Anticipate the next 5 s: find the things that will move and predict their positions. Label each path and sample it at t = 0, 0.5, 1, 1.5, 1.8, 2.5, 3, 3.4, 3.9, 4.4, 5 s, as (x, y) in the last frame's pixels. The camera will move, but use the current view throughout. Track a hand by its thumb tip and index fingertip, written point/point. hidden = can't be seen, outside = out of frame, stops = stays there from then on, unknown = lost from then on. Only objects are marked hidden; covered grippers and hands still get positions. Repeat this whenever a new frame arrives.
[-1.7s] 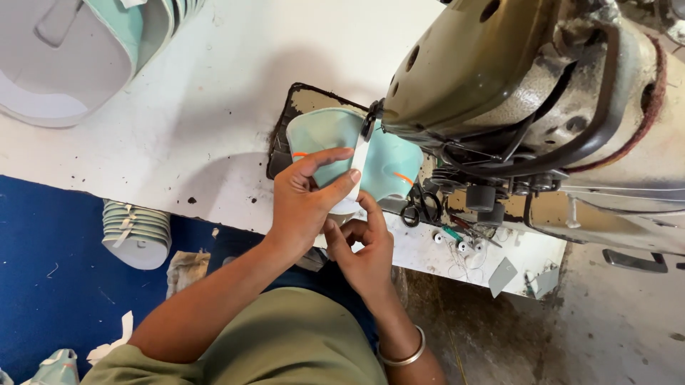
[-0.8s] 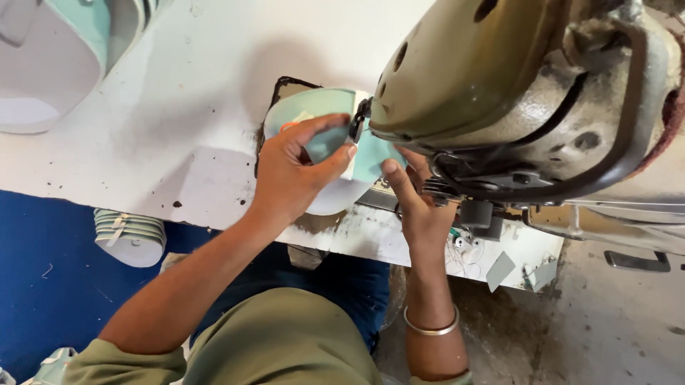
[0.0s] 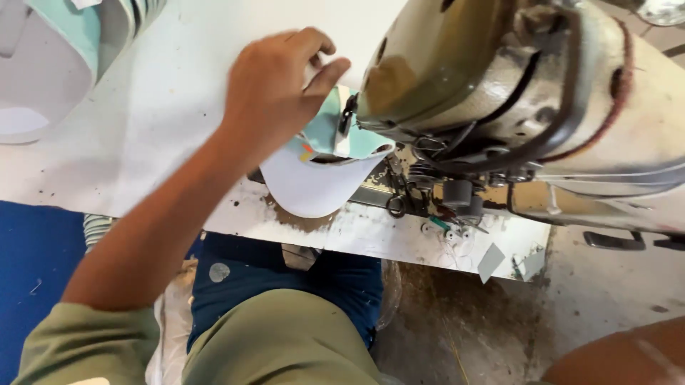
mint shoe upper with white strap: (326, 155) (331, 150) (327, 136) (327, 132) (329, 131) (311, 144) (314, 138) (316, 114) (306, 99) stops
mint shoe upper with white strap: (43, 73) (43, 73) (43, 73) (43, 73) (43, 73) (43, 73) (43, 73) (43, 73) (43, 73) outside (250, 191)
left hand: (345, 73)/(321, 69) (329, 133)/(320, 133) (325, 122)/(318, 120) (328, 119)/(317, 123) (329, 122)/(321, 120) (314, 206)/(319, 201) (307, 170)/(320, 143) (310, 143)/(324, 116) (188, 91)/(170, 61) (72, 164)/(41, 131) (225, 254)/(222, 234)

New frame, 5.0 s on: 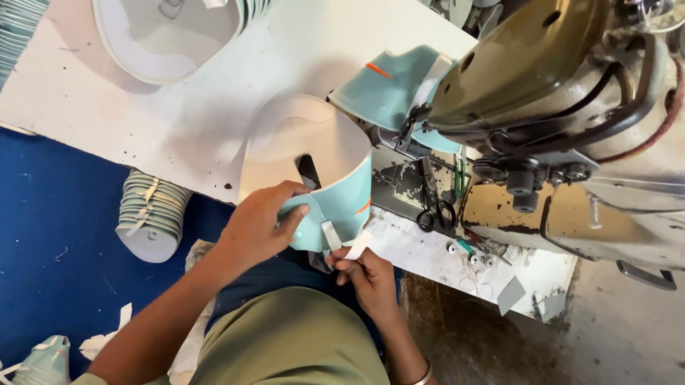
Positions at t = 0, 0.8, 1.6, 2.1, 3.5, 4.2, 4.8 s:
mint shoe upper with white strap: (400, 94) (400, 94) (400, 94) (400, 94) (400, 94) (445, 69) hidden
mint shoe upper with white strap: (312, 176) (306, 188) (303, 191) (329, 267) (408, 157) stops
black-handled scissors: (432, 201) (432, 201) (432, 201) (432, 201) (435, 210) (515, 262) (458, 208)
left hand: (307, 211)/(307, 194) (315, 234)/(316, 221) (306, 217)/(302, 209) (341, 264)/(344, 247) (410, 128)/(412, 104) (445, 76)/(437, 61) (385, 69)/(378, 26)
right hand: (345, 260)/(336, 253) (324, 234)/(315, 247) (325, 289)/(338, 250) (346, 271)/(376, 259) (448, 187)/(450, 180) (511, 242)/(510, 232) (457, 211)/(466, 218)

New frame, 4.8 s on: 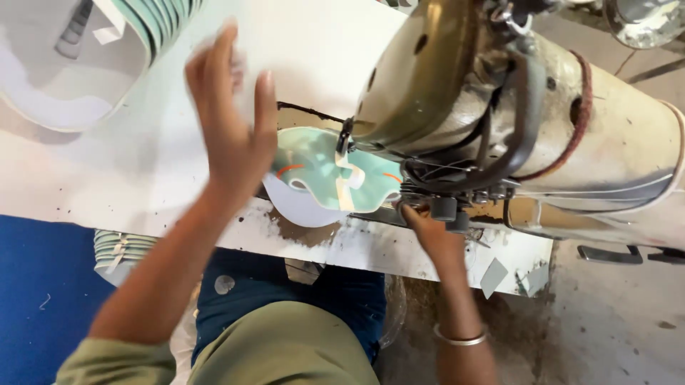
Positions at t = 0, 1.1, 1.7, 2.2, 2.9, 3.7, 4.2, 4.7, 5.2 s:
mint shoe upper with white strap: (330, 173) (323, 180) (322, 176) (323, 175) (314, 164) (320, 158) (321, 160) (331, 157) (330, 150)
black-handled scissors: (410, 203) (376, 206) stops
left hand: (270, 91)/(242, 49) (308, 196)/(321, 169) (323, 193)/(320, 170) (323, 193)/(319, 171) (326, 177)/(322, 147) (335, 155)/(317, 124) (350, 119)/(346, 114) (328, 140)/(322, 139) (330, 136)/(320, 138)
right hand: (406, 209)/(417, 213) (313, 246)/(328, 210) (305, 246)/(327, 207) (302, 248)/(324, 206) (356, 191)/(366, 169) (442, 204)/(456, 194) (632, 249)/(644, 243) (342, 199)/(376, 147) (346, 183)/(365, 143)

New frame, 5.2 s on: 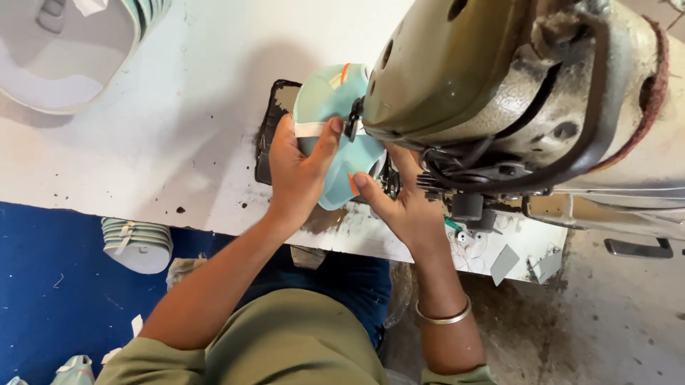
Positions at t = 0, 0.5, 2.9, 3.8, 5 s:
mint shoe upper with white strap: (337, 137) (338, 134) (332, 70) stops
mint shoe upper with white strap: (66, 53) (66, 53) hidden outside (256, 217)
stack of nested mint shoe uppers: (150, 16) (150, 16) hidden (71, 95) (71, 95)
right hand: (355, 176)/(377, 130) (375, 182)/(385, 163) (409, 174)/(420, 161) (346, 238)/(354, 230) (289, 279)/(281, 278)

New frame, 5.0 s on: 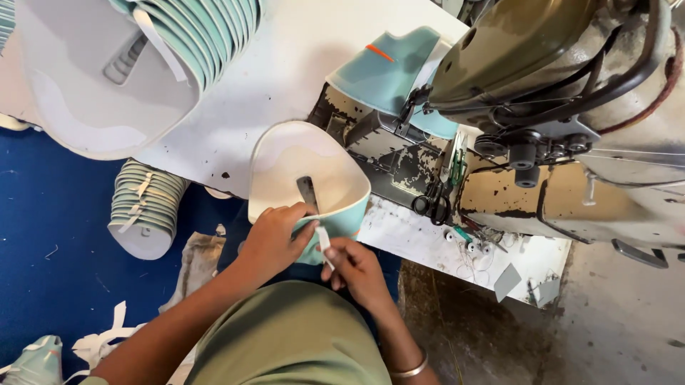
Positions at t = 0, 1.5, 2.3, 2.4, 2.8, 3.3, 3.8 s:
mint shoe upper with white strap: (310, 190) (309, 202) (358, 272) (377, 273) (410, 165) (405, 145) (412, 131)
left hand: (315, 224)/(310, 218) (318, 223)/(312, 218) (361, 268)/(362, 260) (376, 254)/(379, 243) (410, 153)/(408, 136) (407, 130)/(404, 108) (421, 67)/(419, 27)
right hand: (330, 251)/(320, 252) (325, 267)/(326, 254) (364, 276)/(388, 263) (382, 263)/(396, 252) (417, 163)/(435, 153) (414, 137)/(421, 131) (429, 203)/(444, 209)

